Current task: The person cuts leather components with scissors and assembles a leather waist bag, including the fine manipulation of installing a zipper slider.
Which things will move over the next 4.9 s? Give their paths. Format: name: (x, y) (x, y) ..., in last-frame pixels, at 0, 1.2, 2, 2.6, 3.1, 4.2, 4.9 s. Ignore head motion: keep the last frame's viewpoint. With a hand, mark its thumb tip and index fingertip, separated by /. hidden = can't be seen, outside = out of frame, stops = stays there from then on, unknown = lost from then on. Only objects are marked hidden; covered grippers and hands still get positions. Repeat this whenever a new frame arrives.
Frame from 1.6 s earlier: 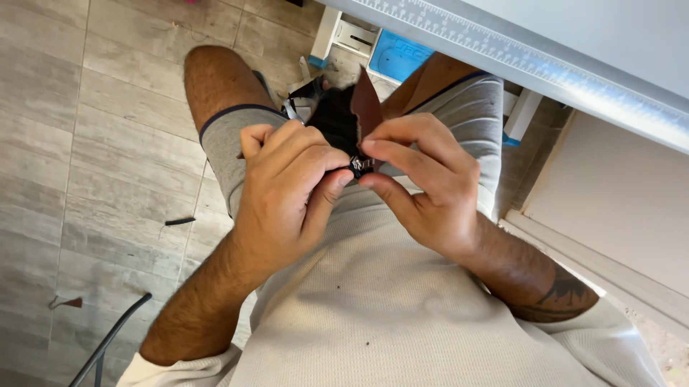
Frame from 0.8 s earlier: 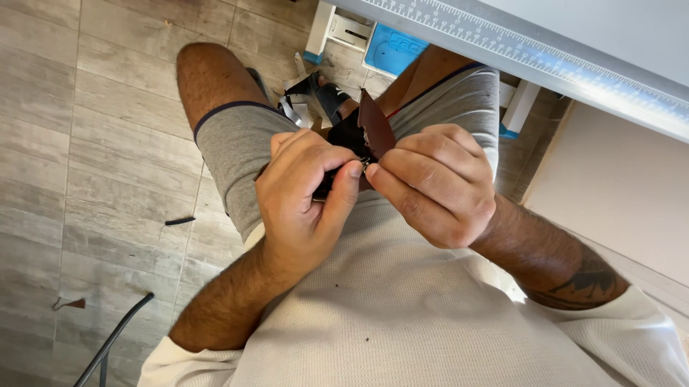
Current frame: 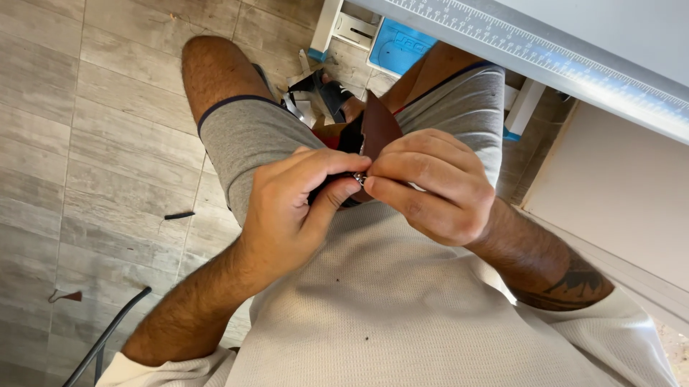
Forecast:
brown leather waist bag: (369, 134) (373, 142) (394, 150) (363, 146) (351, 163) outside outside
metal zipper slider: (361, 178) (378, 215) (403, 209) (413, 164) (444, 165) outside outside
left hand: (357, 177)/(367, 163) (369, 217)/(375, 197) (360, 208)/(374, 200) (306, 169)/(266, 126) (289, 152)/(260, 88) outside (390, 15)/outside
right hand: (379, 187)/(374, 185) (375, 217)/(392, 215) (402, 221)/(411, 242) (414, 172)/(416, 193) (448, 106)/(388, 109) outside outside

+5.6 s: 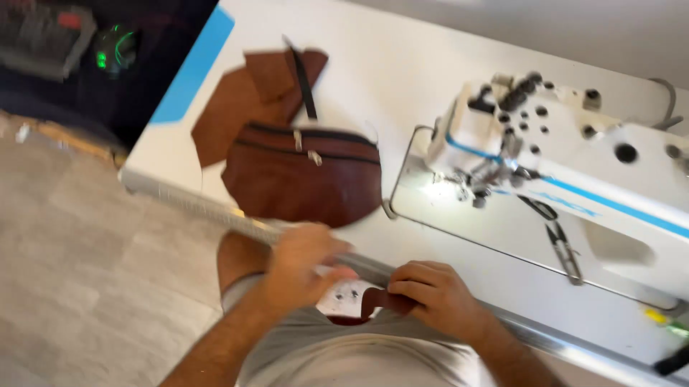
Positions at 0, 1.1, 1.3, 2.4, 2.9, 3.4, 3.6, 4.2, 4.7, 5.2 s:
brown leather waist bag: (304, 177) (320, 196) (342, 215) (344, 241) (344, 232) (341, 227) stops
metal zipper slider: (298, 140) hidden hidden hidden (345, 216) stops
small brown leather panel: (385, 301) (451, 305) (429, 299) (418, 298) (404, 252) (407, 272) (424, 295) (385, 292) (362, 288) (413, 262)
left hand: (353, 286)/(355, 259) (349, 188)/(358, 163) (365, 209)/(379, 194) (384, 229)/(396, 203) (406, 201)/(418, 200) (408, 244)/(415, 241) (346, 185)/(352, 172) (300, 194)/(285, 171) (346, 301)/(336, 292) (290, 209)/(272, 163)
right hand: (409, 304)/(394, 300) (455, 291)/(453, 282) (435, 290)/(426, 292) (417, 301)/(413, 292) (411, 238)/(415, 238) (415, 270)/(420, 271) (441, 295)/(446, 292) (414, 284)/(417, 259) (371, 279)/(366, 260) (414, 253)/(408, 239)

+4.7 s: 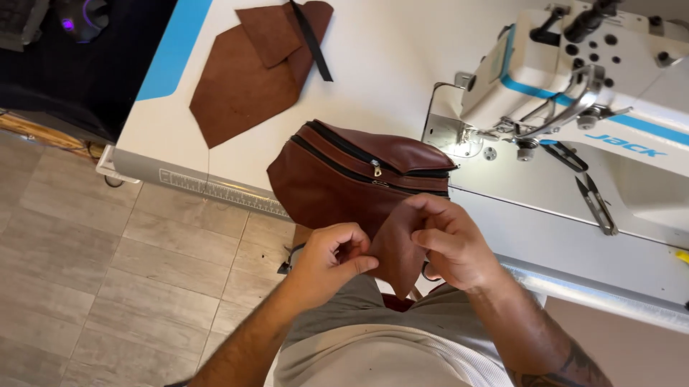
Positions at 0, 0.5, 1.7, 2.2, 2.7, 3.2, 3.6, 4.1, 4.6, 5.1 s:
brown leather waist bag: (355, 181) (360, 188) (361, 217) (371, 213) (379, 250) (358, 171) (367, 178) (373, 185) (405, 168) (405, 168)
metal zipper slider: (376, 168) (375, 170) (345, 220) (366, 226) (346, 216) (325, 205) (322, 198) (337, 188) (369, 180) hidden
small brown leather panel: (398, 247) (455, 216) (429, 267) (445, 279) (425, 281) (395, 203) (401, 206) (438, 250) (447, 237) (421, 197)
left hand: (382, 262)/(369, 254) (306, 171)/(281, 120) (323, 172)/(321, 148) (326, 151)/(327, 116) (395, 223)/(427, 199) (413, 142)/(432, 121) (383, 170)/(440, 128) (386, 186)/(442, 125) (432, 288)/(479, 183) (422, 167)/(435, 158)
right hand: (408, 238)/(400, 218) (456, 206)/(447, 192) (447, 254)/(436, 248) (474, 272)/(454, 266) (440, 269)/(430, 265) (408, 188)/(403, 187) (411, 192)/(405, 193) (450, 244)/(434, 239) (472, 238)/(465, 230) (439, 228)/(457, 209)

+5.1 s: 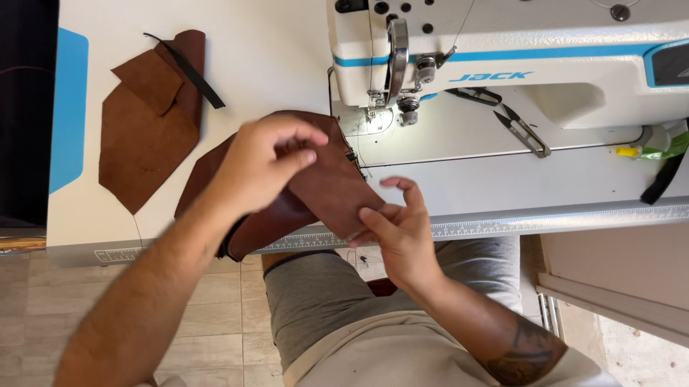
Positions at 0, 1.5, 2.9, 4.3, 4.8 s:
brown leather waist bag: (264, 193) (283, 197) (302, 181) (299, 166) (299, 166)
metal zipper slider: hidden (264, 228) (285, 216) (294, 201) (291, 200)
small brown leather panel: (334, 190) (348, 186) (355, 178) (365, 154) (365, 154)
left hand: (318, 162)/(326, 150) (359, 128)/(344, 123) (342, 138)/(344, 112) (370, 189)/(376, 176) (369, 194)/(377, 182)
right hand: (366, 211)/(379, 187) (396, 173)/(401, 177) (425, 130)/(433, 136) (394, 174)/(371, 159) (385, 175)/(373, 160)

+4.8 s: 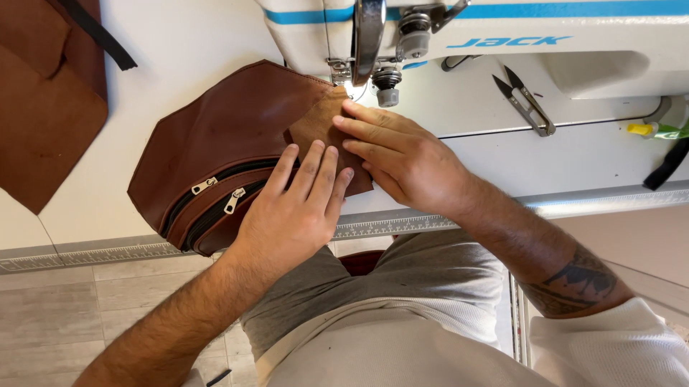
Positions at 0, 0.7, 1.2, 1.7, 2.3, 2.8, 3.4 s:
brown leather waist bag: (242, 154) (233, 159) (232, 162) (229, 148) (228, 143) (212, 127) (212, 127)
metal zipper slider: (234, 201) (220, 206) (213, 211) (210, 182) (208, 175) (186, 153) (186, 153)
small brown leather panel: (328, 140) (317, 144) (312, 142) (315, 132) (314, 127) (296, 130) (296, 130)
left hand: (336, 186)/(346, 170) (340, 194)/(333, 149) (340, 197)/(319, 147) (337, 192)/(326, 135) (342, 189)/(326, 130) (337, 258)/(322, 190) (134, 221)/(137, 206)
right hand: (357, 163)/(341, 142) (362, 157)/(351, 143) (359, 162)/(352, 158) (359, 165)/(356, 157) (363, 159)/(356, 151) (371, 161)/(358, 153) (401, 183)/(406, 187)

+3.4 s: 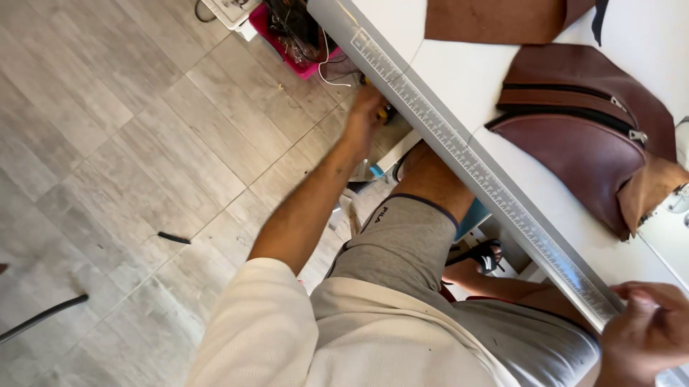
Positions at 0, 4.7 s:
left hand: (378, 96)/(375, 87) outside
right hand: (647, 287)/(628, 291) outside

